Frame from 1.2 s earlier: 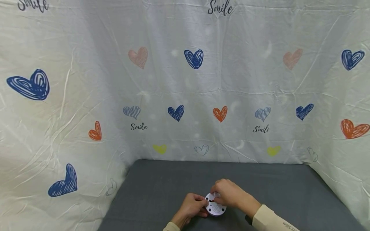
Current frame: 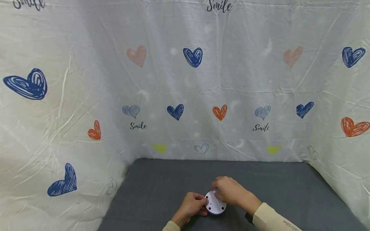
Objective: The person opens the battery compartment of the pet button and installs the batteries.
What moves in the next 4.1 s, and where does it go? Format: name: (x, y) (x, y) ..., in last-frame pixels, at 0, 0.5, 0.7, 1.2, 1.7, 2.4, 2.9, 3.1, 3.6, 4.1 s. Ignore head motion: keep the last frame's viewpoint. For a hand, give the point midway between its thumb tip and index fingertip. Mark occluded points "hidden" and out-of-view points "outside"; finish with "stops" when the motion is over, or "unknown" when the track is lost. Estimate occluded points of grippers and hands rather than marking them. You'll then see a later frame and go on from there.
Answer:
round white and pink pet button: (215, 203) (215, 203) (215, 203) (215, 203) (215, 203) (215, 203) (215, 197) (214, 193) (213, 188) (213, 190)
small white battery cover: (214, 196) (215, 197) (215, 197) (215, 197) (215, 198) (215, 198) (215, 192) (215, 188) hidden hidden
left hand: (197, 198) (197, 198) (197, 198) (197, 198) (197, 198) (197, 198) (196, 193) (196, 189) (194, 185) (193, 190)
right hand: (202, 190) (204, 191) (204, 192) (207, 190) (214, 194) (211, 201) (210, 193) (210, 188) (210, 185) (212, 189)

